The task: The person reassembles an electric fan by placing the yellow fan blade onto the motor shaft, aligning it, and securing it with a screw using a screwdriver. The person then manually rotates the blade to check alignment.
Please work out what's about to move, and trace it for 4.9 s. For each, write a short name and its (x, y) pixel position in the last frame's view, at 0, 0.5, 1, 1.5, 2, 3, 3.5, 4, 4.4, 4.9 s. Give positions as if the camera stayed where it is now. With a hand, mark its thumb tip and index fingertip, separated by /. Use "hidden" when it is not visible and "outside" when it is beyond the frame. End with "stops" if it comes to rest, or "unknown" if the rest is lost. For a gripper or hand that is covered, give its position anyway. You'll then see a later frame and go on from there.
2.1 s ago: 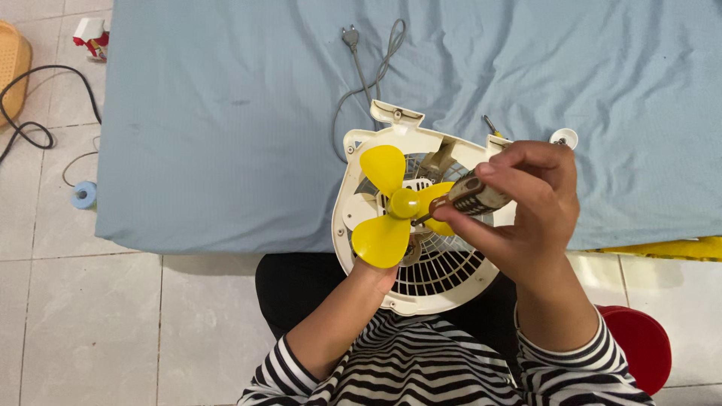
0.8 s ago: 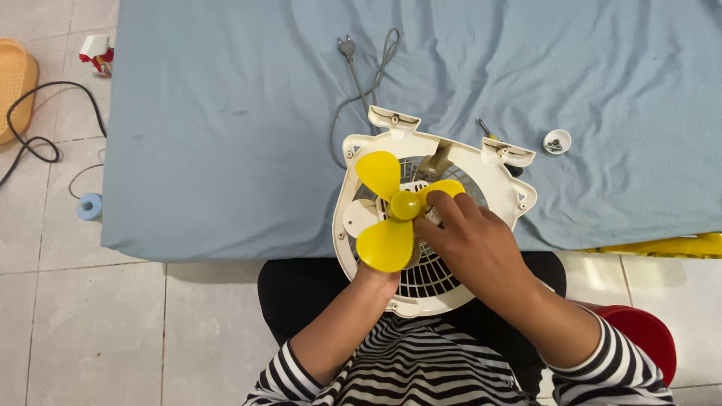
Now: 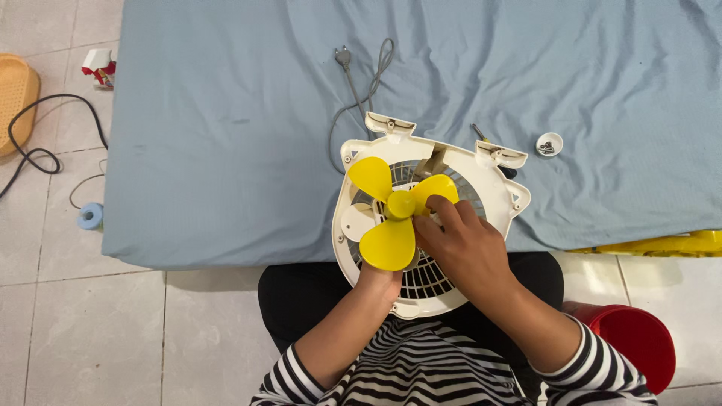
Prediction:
white fan housing with grille: (424, 226) (425, 227) (425, 226) (425, 226) (423, 225) (422, 226) (423, 225) (423, 226) (424, 224) (409, 223)
yellow fan blade with motor: (399, 205) (398, 204) (404, 201) (402, 203) (401, 203) (401, 203) (403, 203) (403, 203) (402, 201) (383, 206)
left hand: (394, 228)/(399, 223) (399, 229)/(400, 222) (398, 228)/(399, 222) (400, 230)/(402, 222) (398, 229)/(402, 222) (399, 230)/(402, 222) (399, 227)/(405, 221) (399, 228)/(403, 218) (397, 227)/(401, 218) (381, 226)/(382, 219)
right hand: (420, 237)/(420, 217) (420, 237)/(420, 219) (432, 236)/(421, 216) (421, 234)/(424, 219) (423, 237)/(419, 217) (422, 234)/(420, 216) (423, 232)/(420, 212) (422, 237)/(419, 213) (426, 230)/(420, 211) (602, 138)/(607, 137)

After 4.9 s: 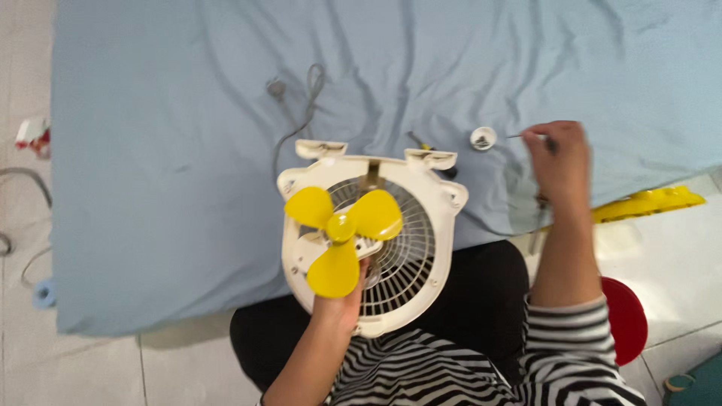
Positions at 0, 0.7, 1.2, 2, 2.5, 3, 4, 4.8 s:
yellow fan blade with motor: (340, 229) (346, 242) (359, 242) (354, 230) (387, 227) (384, 244) (379, 254) (372, 258)
long metal screw: (516, 136) (494, 146) stops
left hand: (339, 249)/(342, 241) (351, 263)/(349, 248) (353, 260)/(357, 251) (345, 257)/(347, 241) (344, 277)/(347, 242) (298, 247)/(289, 218) (294, 246)/(290, 218) (293, 250)/(288, 224)
right hand: (526, 135)/(530, 133) (575, 111)/(572, 90) (489, 183)/(494, 164) (378, 241)/(379, 206) (391, 212)/(382, 191) (386, 229)/(386, 200) (379, 235)/(385, 197) (374, 237)/(378, 199)

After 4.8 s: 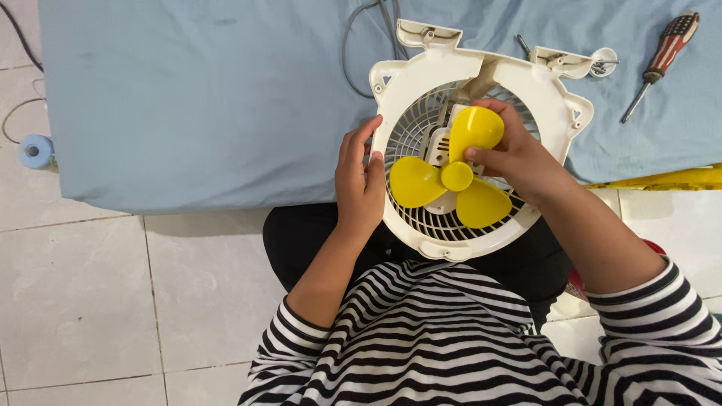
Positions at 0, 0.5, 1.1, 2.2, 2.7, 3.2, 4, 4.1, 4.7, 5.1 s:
white fan housing with grille: (469, 152) (466, 154) (465, 176) (428, 70) (440, 68) (436, 62) (443, 70) (442, 73) (446, 72) (469, 37)
yellow fan blade with motor: (457, 176) (463, 181) (476, 192) (436, 71) (450, 50) (442, 58) (443, 72) (442, 77) (453, 67) (453, 71)
left hand: (377, 154)/(378, 120) (377, 163)/(377, 130) (398, 221)/(382, 184) (455, 151)/(412, 148) (436, 168)/(423, 167) (438, 165)/(426, 168) (437, 181)/(437, 179) (441, 182)/(440, 185) (446, 181)/(445, 186) (427, 199)/(431, 196)
right hand: (468, 152)/(475, 107) (470, 158)/(475, 113) (478, 167)/(468, 125) (435, 120)/(421, 58) (441, 77)/(430, 38) (448, 79)/(427, 45) (446, 103)/(433, 64) (451, 107)/(438, 70) (455, 106)/outside (484, 66)/(489, 28)

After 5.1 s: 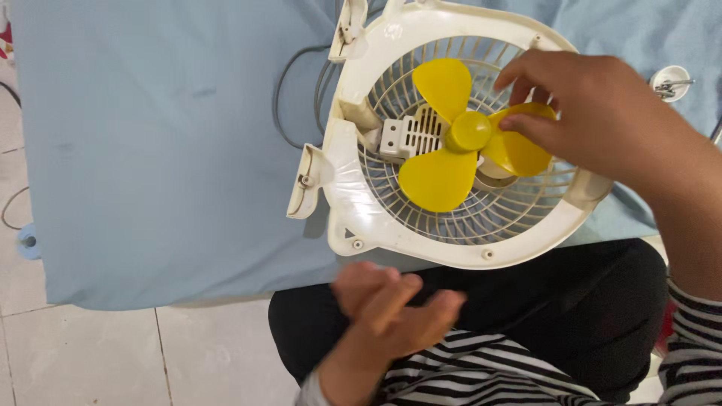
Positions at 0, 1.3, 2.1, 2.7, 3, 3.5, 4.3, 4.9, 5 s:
yellow fan blade with motor: (469, 132) (457, 100) (455, 101) (461, 94) (466, 87) (464, 88) (470, 90) stops
left hand: (453, 287)/(456, 290) (385, 120)/(401, 93) (380, 124)/(405, 74) (378, 115)/(417, 48) (390, 124)/(426, 49) (390, 114)/(423, 35) (391, 113)/(429, 44) (390, 122)/(428, 52) (396, 123)/(430, 54)
right hand: (506, 124)/(507, 83) (464, 163)/(480, 72) (457, 154)/(453, 51) (464, 156)/(460, 45) (466, 157)/(463, 41) (463, 156)/(462, 43) (484, 157)/(471, 44) (480, 163)/(467, 45) (483, 163)/(470, 45)

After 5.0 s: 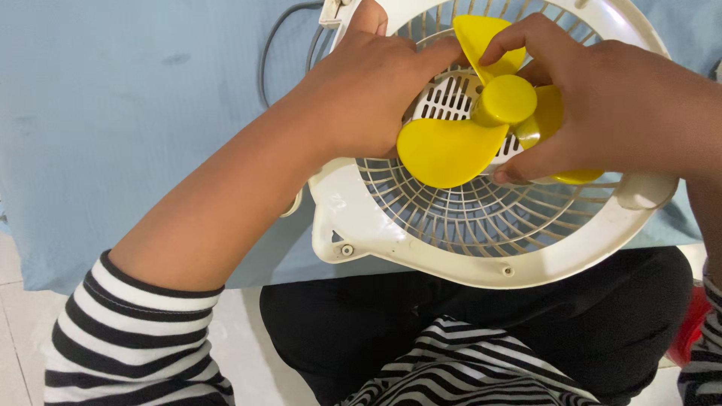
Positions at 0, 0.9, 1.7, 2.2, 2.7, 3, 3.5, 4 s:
yellow fan blade with motor: (508, 101) (547, 58) (501, 84) (492, 120) (484, 132) (483, 137) (480, 143) (477, 144)
left hand: (416, 136)/(458, 62) (423, 123)/(470, 47) (412, 149)/(450, 70) (394, 150)/(437, 81) (392, 154)/(426, 98) (404, 176)/(442, 113) (402, 173)/(427, 129) (397, 170)/(413, 140)
right hand: (512, 186)/(506, 56) (539, 131)/(522, 47) (516, 169)/(498, 50) (508, 196)/(489, 73) (496, 197)/(491, 93) (496, 197)/(492, 95) (489, 204)/(487, 112) (482, 178)/(489, 116)

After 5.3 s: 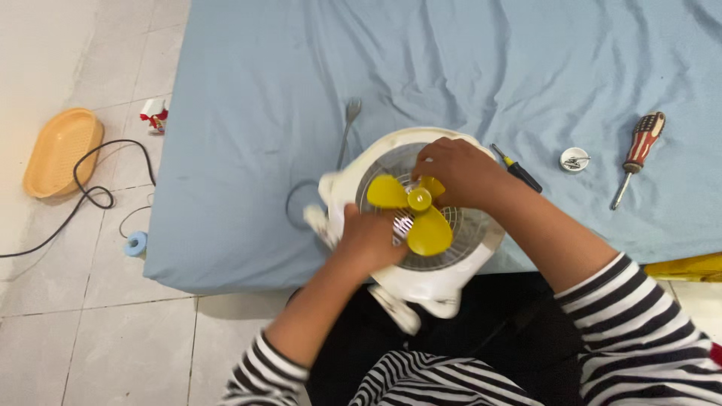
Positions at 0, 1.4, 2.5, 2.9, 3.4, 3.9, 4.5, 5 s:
white fan housing with grille: (414, 214) (406, 228) (410, 252) stops
yellow fan blade with motor: (419, 200) (403, 213) (395, 227) (396, 232) (400, 235) (406, 239) stops
long metal screw: (580, 159) (575, 174) (413, 235) (413, 232) (406, 226) hidden hidden hidden
left hand: (408, 248)/(392, 216) (392, 242)/(405, 218) (362, 248)/(376, 226) (387, 287)/(381, 228) (390, 286)/(381, 233) (393, 288)/(387, 239) stops
right hand: (437, 205)/(415, 180) (589, 184)/(588, 175) (422, 252)/(438, 238) (420, 251)/(439, 237) (419, 250)/(419, 234) (420, 255)/(416, 235) (417, 256)/(424, 239) (414, 253)/(419, 243)

